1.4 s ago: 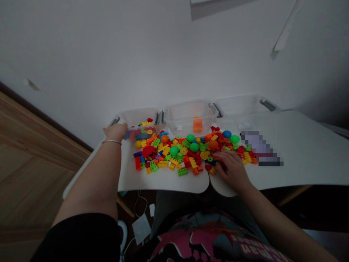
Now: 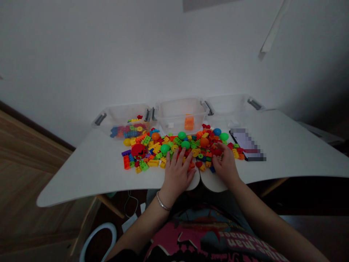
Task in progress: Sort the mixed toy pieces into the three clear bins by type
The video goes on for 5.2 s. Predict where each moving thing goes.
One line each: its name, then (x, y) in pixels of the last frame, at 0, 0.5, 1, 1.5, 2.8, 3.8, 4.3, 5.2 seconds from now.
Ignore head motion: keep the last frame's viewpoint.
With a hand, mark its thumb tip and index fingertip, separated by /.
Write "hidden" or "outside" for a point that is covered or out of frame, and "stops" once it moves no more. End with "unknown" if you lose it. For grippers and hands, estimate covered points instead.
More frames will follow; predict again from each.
small red toy piece: hidden hidden hidden hidden hidden (136, 128) (114, 114) hidden
right hand: (214, 155)/(216, 143) (237, 153)/(234, 146) (230, 155)/(229, 143) (228, 154)/(227, 144) (220, 148)/(222, 146) (209, 158)/(205, 154) (212, 157)/(208, 153) (213, 157)/(209, 154)

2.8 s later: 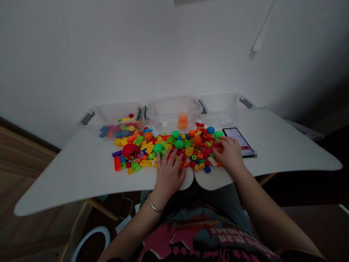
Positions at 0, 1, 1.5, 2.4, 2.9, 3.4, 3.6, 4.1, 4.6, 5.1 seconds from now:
small red toy piece: hidden (126, 128) (102, 113) hidden hidden hidden hidden hidden hidden hidden
green toy nut: hidden hidden hidden hidden hidden hidden hidden hidden (142, 127) (103, 111)
left hand: (184, 167)/(183, 155) (130, 129)/(125, 123) (102, 115)/(106, 112) (111, 115)/(106, 108) (152, 142)/(155, 138) (156, 139)/(156, 137) (155, 138)/(155, 137) (154, 140)/(154, 137) (141, 130)/(141, 123) (105, 114)/(104, 108)
right hand: (214, 147)/(215, 145) (202, 157)/(198, 153) (205, 156)/(202, 152) stops

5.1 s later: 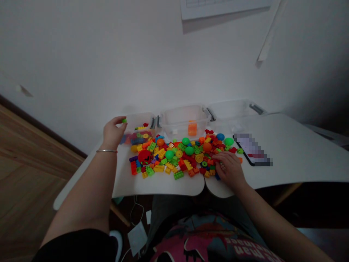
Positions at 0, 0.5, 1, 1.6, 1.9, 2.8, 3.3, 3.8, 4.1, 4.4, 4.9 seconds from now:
yellow toy ring: (200, 158) (200, 158) (200, 158) (200, 158) (200, 158) (200, 157) (200, 157) (133, 128) (121, 125) hidden hidden
left hand: (126, 124)/(125, 118) (126, 131)/(127, 128) (129, 128)/(128, 128) (168, 156)/(169, 148) (183, 162)/(185, 154) (201, 161)/(205, 156) (199, 160)/(202, 156) (138, 130)/(132, 121) (124, 128)/(125, 122) (126, 127)/(128, 130) (129, 121)/(130, 118)
right hand: (217, 162)/(212, 159) (217, 163)/(212, 159) (217, 163)/(212, 159) (217, 163)/(212, 160) (217, 164)/(211, 160) (210, 166)/(206, 160) (209, 166)/(205, 161) (209, 167)/(205, 161) (208, 168)/(202, 163) stops

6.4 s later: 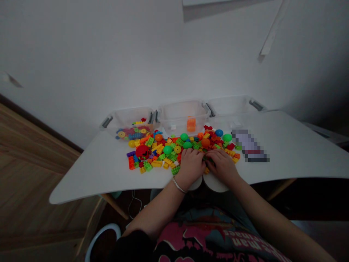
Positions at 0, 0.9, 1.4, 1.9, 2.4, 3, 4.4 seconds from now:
green toy ring: hidden (169, 138) (117, 109) hidden hidden hidden hidden
left hand: (204, 162)/(204, 158) (168, 141)/(169, 135) (119, 111)/(121, 107) (120, 123)/(121, 122) unknown
right hand: (208, 160)/(205, 158) (208, 161)/(204, 155) (207, 161)/(205, 155) (207, 161)/(205, 155) (207, 161)/(205, 155) (207, 161)/(204, 154) (182, 150)/(179, 144)

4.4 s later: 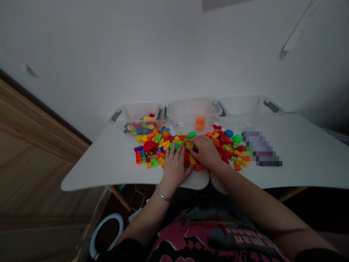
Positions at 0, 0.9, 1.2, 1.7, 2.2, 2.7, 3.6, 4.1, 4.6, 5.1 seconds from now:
yellow toy ring: hidden (177, 143) (127, 113) (127, 118) hidden hidden hidden hidden hidden hidden
left hand: (192, 164)/(187, 146) (174, 146)/(174, 142) (127, 117)/(127, 114) (129, 118)/(125, 120) unknown
right hand: (191, 148)/(187, 142) (198, 161)/(194, 153) (201, 165)/(197, 159) stops

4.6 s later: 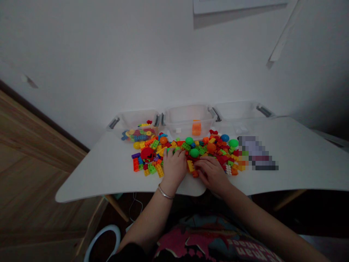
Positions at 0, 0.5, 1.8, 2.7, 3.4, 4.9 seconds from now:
left hand: (185, 157)/(187, 153) (182, 156)/(186, 154) (134, 122)/(137, 121) (142, 120)/(141, 116) (193, 168)/(196, 158) (193, 168)/(195, 160)
right hand: (199, 170)/(194, 167) (199, 169)/(194, 167) (199, 170)/(195, 168) (199, 170)/(194, 168) (204, 163)/(200, 158) (199, 166)/(198, 160)

